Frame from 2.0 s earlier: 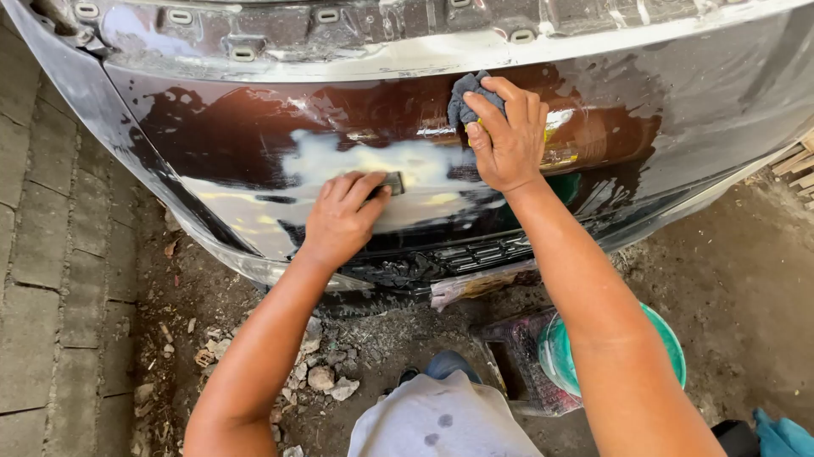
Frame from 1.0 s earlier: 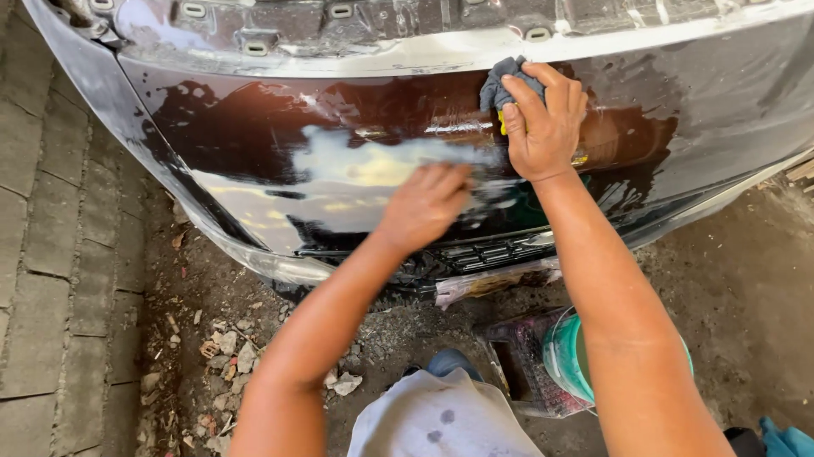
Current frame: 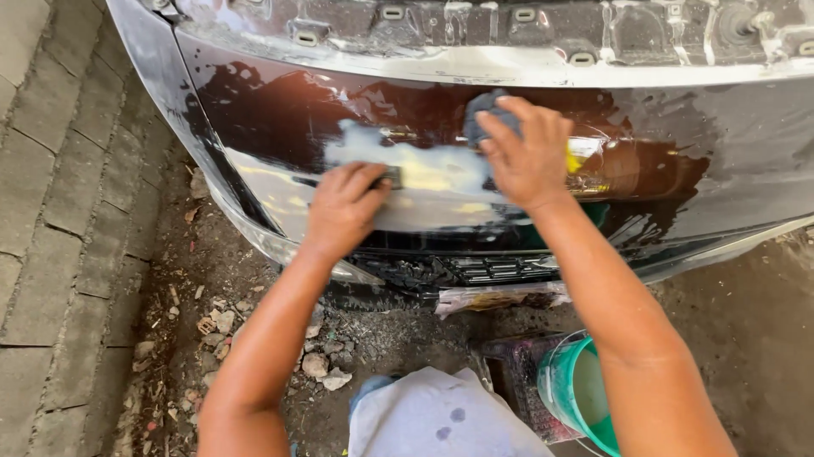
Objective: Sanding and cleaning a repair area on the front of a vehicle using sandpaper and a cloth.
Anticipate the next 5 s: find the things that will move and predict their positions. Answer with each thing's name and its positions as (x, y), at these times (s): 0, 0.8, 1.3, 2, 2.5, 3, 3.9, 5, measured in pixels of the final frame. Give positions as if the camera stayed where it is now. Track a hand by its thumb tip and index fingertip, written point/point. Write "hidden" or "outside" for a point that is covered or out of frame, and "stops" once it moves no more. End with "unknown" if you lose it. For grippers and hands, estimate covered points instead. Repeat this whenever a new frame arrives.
dark gray sandpaper block: (384, 178) (389, 183) (372, 182) (338, 178) (349, 177) (343, 177) (402, 186) (423, 193)
gray and yellow cloth: (499, 123) (430, 122) (431, 122) (430, 121) (432, 122) (432, 121) (430, 127) (429, 127)
left hand: (384, 190)/(382, 184) (374, 200)/(381, 188) (361, 199)/(369, 187) (330, 198)/(337, 186) (337, 195)/(345, 183) (332, 192)/(339, 183) (388, 205)/(395, 193) (409, 214)/(416, 202)
right hand: (485, 144)/(482, 117) (419, 138)/(415, 109) (420, 137)/(419, 107) (420, 139)/(419, 110) (421, 139)/(419, 111) (422, 139)/(419, 111) (419, 144)/(418, 115) (418, 149)/(414, 118)

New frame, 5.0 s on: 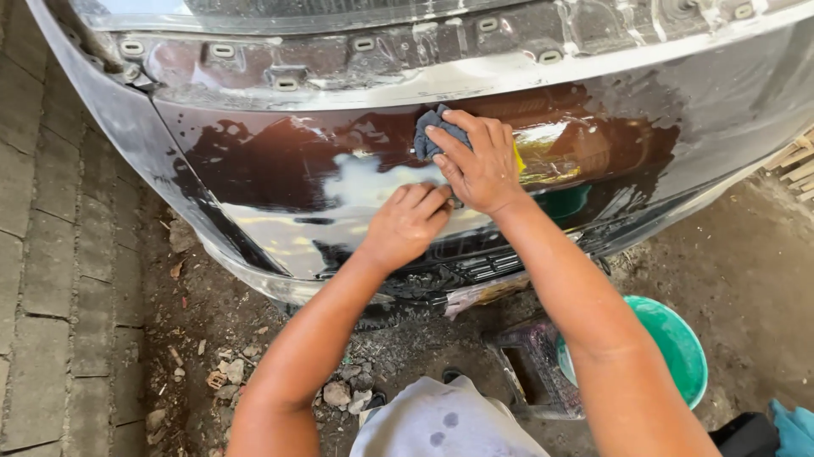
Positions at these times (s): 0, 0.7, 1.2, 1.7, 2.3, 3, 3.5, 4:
dark gray sandpaper block: (449, 199) (436, 200) (472, 201) (489, 197) (534, 196) (474, 200) (302, 208) (281, 205)
gray and yellow cloth: (445, 136) (507, 121) (512, 120) (513, 122) (522, 115) (516, 116) (450, 164) (398, 197)
left hand: (438, 222)/(443, 209) (437, 216)/(438, 209) (472, 220)/(470, 214) (483, 217)/(485, 205) (528, 216)/(528, 203) (471, 221)/(469, 210) (303, 226)/(312, 213) (284, 217)/(280, 207)
right hand: (437, 159)/(431, 130) (498, 141)/(494, 114) (504, 137)/(500, 114) (509, 141)/(501, 116) (516, 129)/(511, 105) (511, 131)/(507, 106) (440, 189)/(435, 168) (382, 210)/(368, 205)

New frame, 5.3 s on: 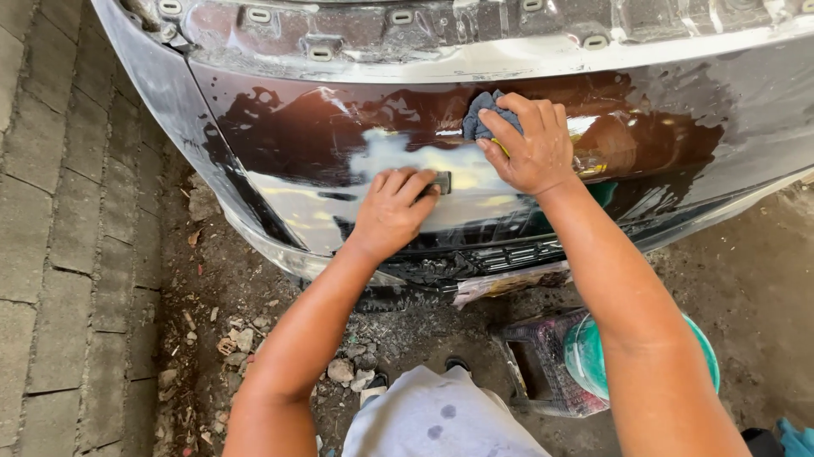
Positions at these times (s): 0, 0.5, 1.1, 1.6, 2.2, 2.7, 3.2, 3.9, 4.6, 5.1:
dark gray sandpaper block: (434, 184) (444, 185) (438, 187) (442, 184) (447, 185) (454, 186) (402, 188) (323, 186) (408, 188) (446, 182)
gray and yellow cloth: (490, 121) (491, 120) (493, 118) (493, 118) (492, 119) (494, 121) (493, 121) (476, 143) (533, 144) (592, 126)
left hand: (418, 201)/(427, 192) (429, 204)/(437, 192) (425, 209)/(433, 196) (433, 205)/(436, 196) (442, 205)/(444, 195) (449, 207)/(450, 198) (393, 206)/(401, 196) (319, 198)/(326, 193) (402, 205)/(407, 197) (443, 202)/(447, 190)
right hand: (481, 141)/(482, 115) (480, 140)/(483, 113) (482, 141)/(485, 112) (480, 142)/(484, 112) (480, 143)/(483, 114) (483, 145)/(484, 116) (485, 143)/(484, 115) (456, 164)/(463, 146) (513, 150)/(533, 136) (576, 127)/(599, 118)

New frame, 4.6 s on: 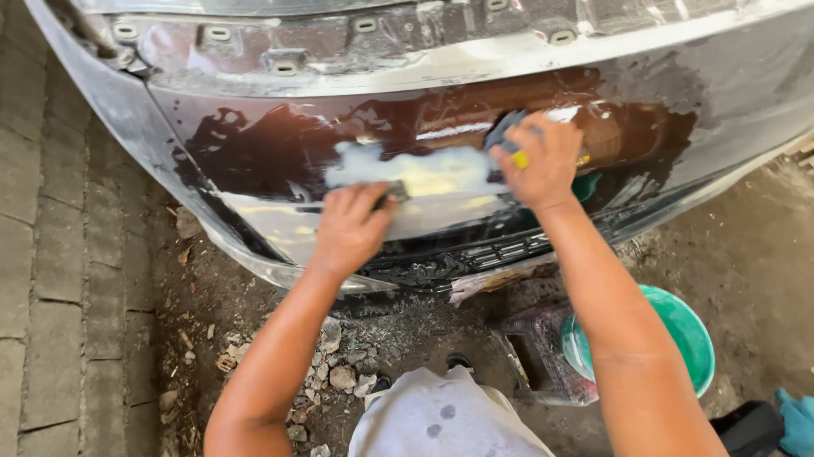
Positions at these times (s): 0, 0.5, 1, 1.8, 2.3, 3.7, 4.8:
dark gray sandpaper block: (390, 193) (428, 184) (497, 186) (524, 170) (318, 190) (667, 294) (649, 294)
gray and yellow cloth: (513, 140) (565, 119) (568, 120) (561, 125) (419, 159) (675, 313) (630, 292)
left hand: (386, 210)/(390, 202) (426, 204)/(430, 191) (488, 205)/(490, 193) (517, 190)/(521, 174) (333, 197)/(323, 187) (664, 291)/(670, 286) (643, 285)/(646, 290)
right hand: (493, 147)/(511, 132) (553, 121)/(576, 110) (557, 124)/(581, 107) (556, 131)/(576, 115) (411, 177)/(411, 156) (734, 312)/(725, 293) (648, 296)/(651, 296)

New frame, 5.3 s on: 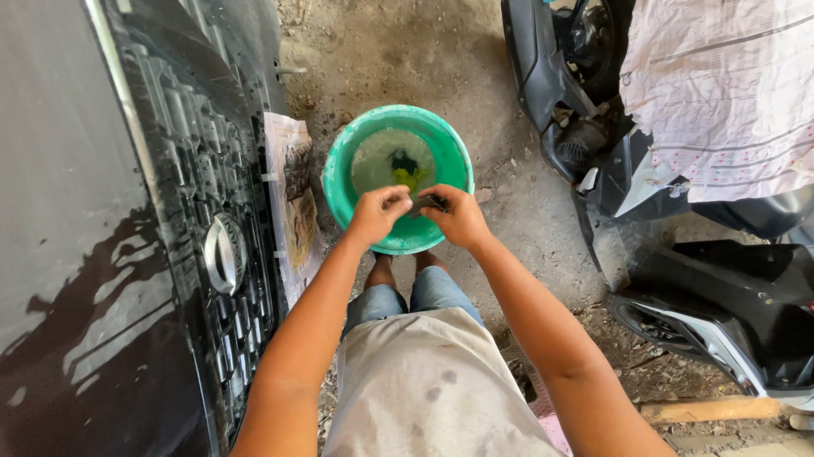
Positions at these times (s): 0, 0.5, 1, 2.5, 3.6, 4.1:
dark gray sandpaper block: (426, 202) (419, 201) (422, 191) (431, 182) outside outside
gray and yellow cloth: (404, 170) (400, 169) (403, 188) (409, 176) outside outside
left hand: (409, 203)/(407, 190) (406, 178)/(411, 166) (398, 205)/(398, 191) (411, 183)/(407, 175) outside outside
right hand: (421, 214)/(415, 197) (425, 213)/(420, 206) (429, 207)/(426, 198) (439, 199)/(437, 188) outside outside

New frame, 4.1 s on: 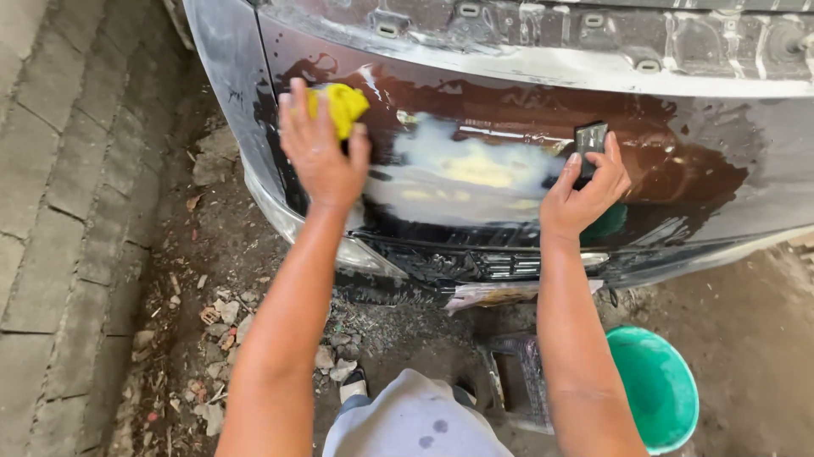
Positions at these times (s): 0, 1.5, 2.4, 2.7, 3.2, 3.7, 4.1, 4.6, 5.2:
dark gray sandpaper block: (590, 147) (363, 121) (382, 112) (376, 117) (380, 97) (350, 134) (379, 95) (380, 152) (418, 147)
gray and yellow cloth: (334, 109) (297, 90) (300, 95) (297, 97) (299, 106) stops
left hand: (356, 127)/(322, 86) (310, 96)/(291, 71) (310, 98)/(289, 73) (310, 101)/(288, 78) (311, 109)/(290, 85) (310, 113)/(290, 89) stops
right hand: (575, 156)/(587, 154) (360, 151)/(359, 150) (381, 136)/(377, 122) (381, 133)/(382, 117) (374, 125)/(371, 110) (358, 167)/(342, 156) (370, 118)/(368, 103) (388, 171)/(377, 162) (428, 160)/(412, 147)

